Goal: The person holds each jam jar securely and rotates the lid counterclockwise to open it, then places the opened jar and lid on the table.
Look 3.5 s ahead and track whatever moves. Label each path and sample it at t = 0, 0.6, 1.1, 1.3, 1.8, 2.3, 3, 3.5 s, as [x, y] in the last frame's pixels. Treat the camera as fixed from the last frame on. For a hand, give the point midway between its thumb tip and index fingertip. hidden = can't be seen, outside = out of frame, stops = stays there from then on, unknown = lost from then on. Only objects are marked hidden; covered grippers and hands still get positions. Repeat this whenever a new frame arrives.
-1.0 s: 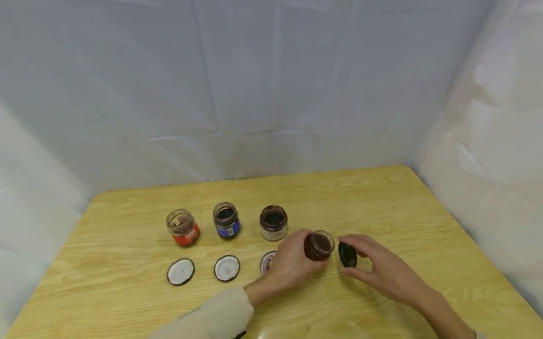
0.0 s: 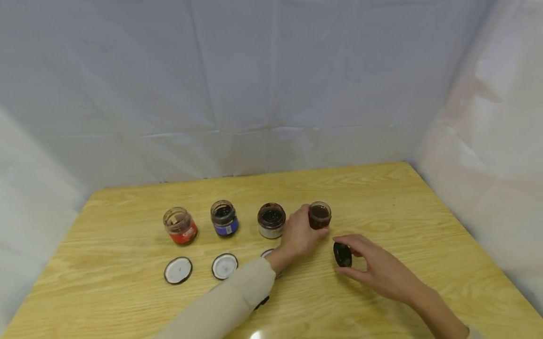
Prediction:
black jar lid with white inside: [342, 254] [342, 251] [346, 247] [345, 248] [341, 252] [333, 257] [327, 261] [323, 262]
left hand: [312, 217] [312, 208] [309, 213] [303, 226] [298, 259] [288, 270] [280, 270] [277, 273]
right hand: [327, 253] [327, 249] [331, 246] [331, 246] [327, 250] [321, 255] [316, 259] [314, 262]

